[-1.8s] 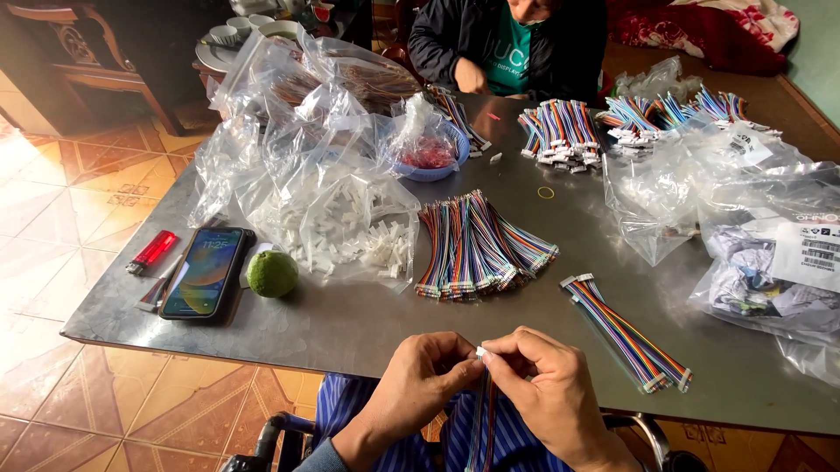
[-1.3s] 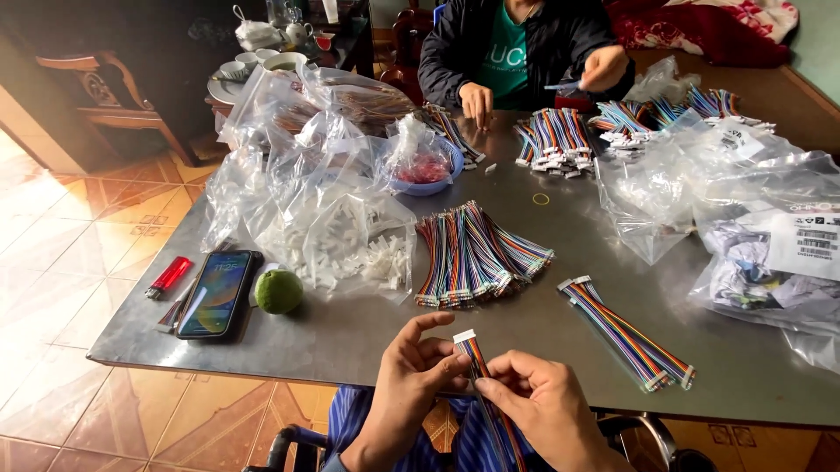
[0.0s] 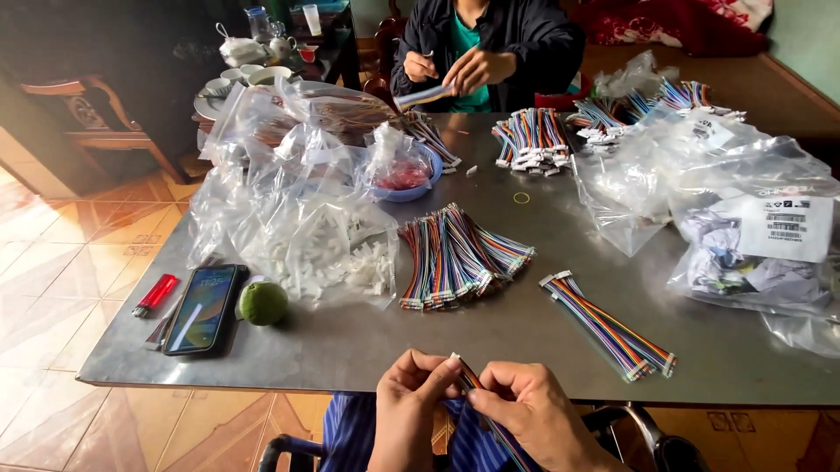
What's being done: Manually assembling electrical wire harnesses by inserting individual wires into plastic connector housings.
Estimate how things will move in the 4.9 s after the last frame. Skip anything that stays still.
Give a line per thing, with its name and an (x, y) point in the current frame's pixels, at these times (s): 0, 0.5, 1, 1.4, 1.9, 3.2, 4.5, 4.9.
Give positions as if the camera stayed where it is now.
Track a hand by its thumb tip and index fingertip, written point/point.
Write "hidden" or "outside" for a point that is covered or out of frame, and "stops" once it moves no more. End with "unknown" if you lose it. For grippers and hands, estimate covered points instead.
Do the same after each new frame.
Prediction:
rainbow wire harness with white connectors: (496, 420) (531, 414) (605, 304) (650, 285) stops
rainbow wire harness with split strands: hidden hidden hidden hidden (501, 273) (511, 328) (475, 354) (472, 353)
left hand: (459, 360)/(448, 370) (452, 366)/(450, 370) (400, 362)/(396, 339) (431, 309)/(431, 299) (454, 317)/(442, 277) (480, 389)/(459, 359) (455, 371)/(458, 389) (457, 375)/(463, 389)
right hand: (470, 394)/(495, 412) (494, 376)/(509, 401) (600, 319)/(602, 295) (552, 360)/(553, 330) (507, 284)/(513, 281) (476, 340)/(479, 346) (456, 371)/(456, 372) (455, 371)/(452, 357)

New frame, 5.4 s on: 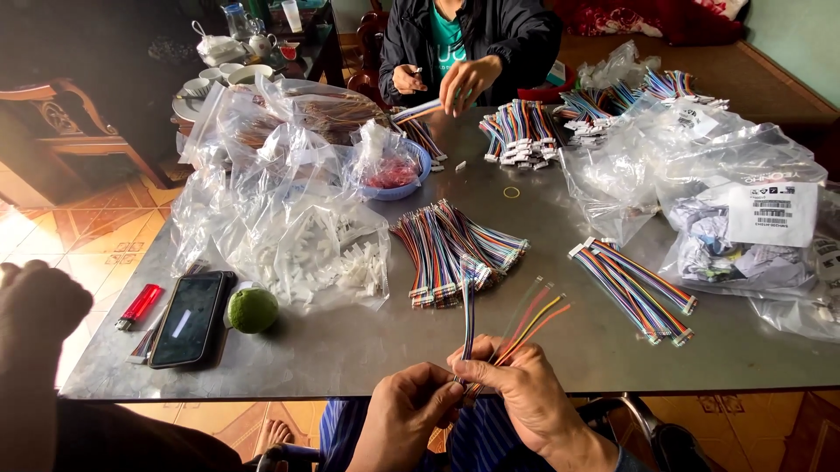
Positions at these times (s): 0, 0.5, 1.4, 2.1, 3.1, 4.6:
rainbow wire harness with split strands: (478, 359) (499, 375) (505, 414) (504, 404) (515, 381) (502, 381)
left hand: (459, 386)/(461, 396) (476, 438)/(475, 443) (462, 381)/(451, 390) (453, 358)/(447, 376) (386, 316)/(389, 312) (444, 344)/(439, 363)
right hand: (454, 365)/(459, 371) (488, 330)/(492, 329) (448, 394)/(472, 404) (455, 374)/(464, 386) (473, 346)/(486, 364) (452, 353)/(470, 374)

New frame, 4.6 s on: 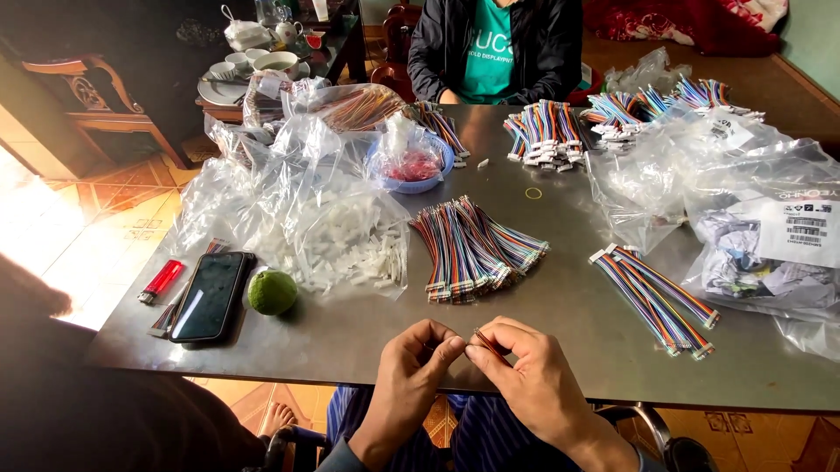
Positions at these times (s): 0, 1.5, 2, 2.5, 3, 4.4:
rainbow wire harness with split strands: (518, 378) (503, 361) (502, 361) (507, 365) (515, 379) (516, 377)
left hand: (462, 337)/(455, 355) (455, 340)/(464, 329) stops
right hand: (470, 346)/(486, 368) (471, 343)/(474, 362) (472, 344)/(472, 359) (471, 347)/(478, 366) stops

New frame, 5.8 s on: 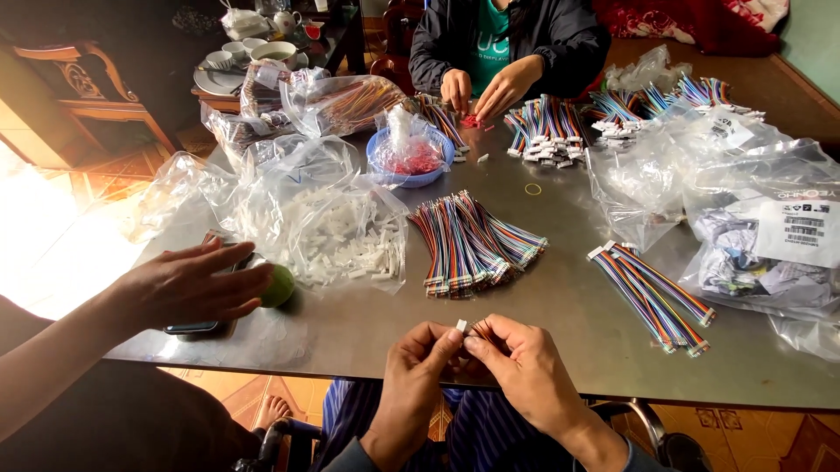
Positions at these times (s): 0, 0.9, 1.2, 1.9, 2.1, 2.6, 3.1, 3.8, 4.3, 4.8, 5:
rainbow wire harness with split strands: (505, 361) (469, 332) (470, 331) (470, 330) (473, 332) (488, 360) (493, 399) (519, 399) (519, 393) (510, 395) (512, 395)
small white connector housing: (462, 326) (440, 248) (447, 247) (464, 245) (459, 251) (477, 293) hidden hidden (449, 361) (452, 342) (453, 342)
left hand: (460, 331)/(464, 347) (482, 366)/(472, 382) (480, 370)/(461, 390) (479, 374)/(459, 389) (482, 380)/(462, 392) (496, 426)/(480, 431) (481, 350)/(468, 346) (466, 346)/(451, 361) (456, 360)/(462, 355) (446, 335)/(453, 324) (446, 334)/(453, 326)
right hand: (465, 341)/(472, 357) (470, 358)/(471, 362) (471, 360)/(472, 358) (469, 355)/(463, 356) (475, 351)/(471, 351) (500, 312)/(496, 310) (463, 357)/(473, 372) (468, 359)/(468, 366) (480, 340)/(480, 351) (475, 341)/(470, 354) (472, 343)/(470, 356)

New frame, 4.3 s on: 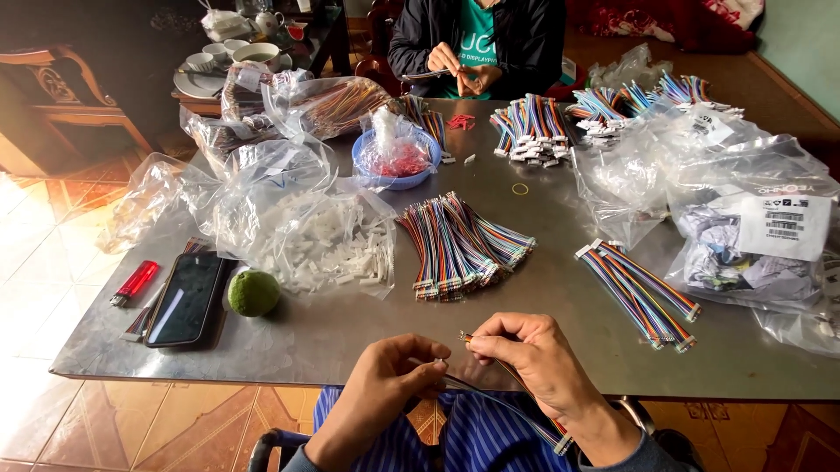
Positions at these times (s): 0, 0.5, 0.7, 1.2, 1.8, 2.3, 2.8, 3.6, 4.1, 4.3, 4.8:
rainbow wire harness with split strands: (509, 396) (500, 399) (501, 399) (510, 402) (517, 406) (514, 395) (514, 393) (504, 378) (492, 375) (490, 371) (488, 381)
small white connector housing: (438, 366) (440, 346) (441, 347) (448, 351) (456, 345) (450, 343) (448, 340) (449, 342) (446, 338) stops
left hand: (445, 364)/(451, 360) (434, 340)/(442, 328) (435, 339)/(442, 330) (443, 342)/(452, 339) (455, 354)/(456, 335) (452, 351)/(452, 335) (449, 348)/(449, 329) (449, 348)/(451, 331) (444, 333)/(454, 347) (445, 338)/(453, 347) (437, 330)/(448, 351)
right hand: (469, 344)/(469, 355) (463, 346)/(458, 358) (460, 347)/(458, 361) (464, 348)/(463, 362) (472, 348)/(477, 365) (466, 345)/(462, 357) (459, 350)/(462, 356) (461, 343)/(463, 353) (456, 344)/(455, 357) stops

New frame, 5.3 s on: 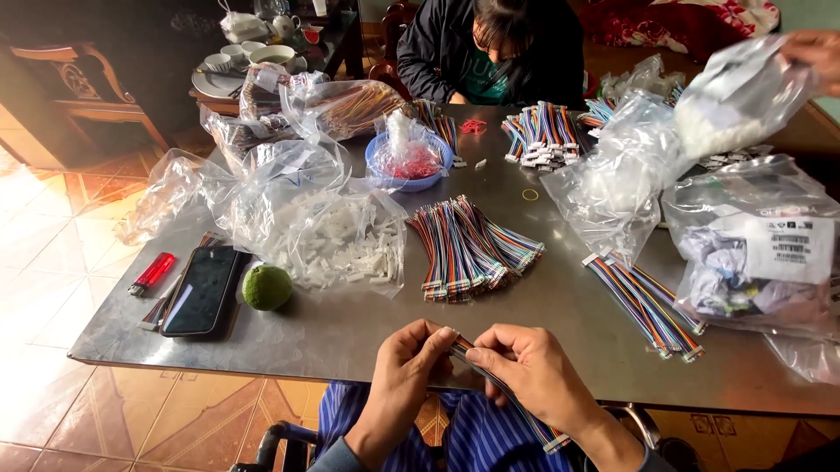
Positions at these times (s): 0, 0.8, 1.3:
rainbow wire harness with split strands: (505, 389) (500, 396) (606, 330)
small white connector housing: (453, 336) (452, 334) (559, 302)
left hand: (452, 329)/(451, 352) (448, 322)/(438, 352) (445, 322)/(448, 322)
right hand: (467, 353)/(473, 369) (460, 354)/(477, 375) (582, 312)/(589, 316)

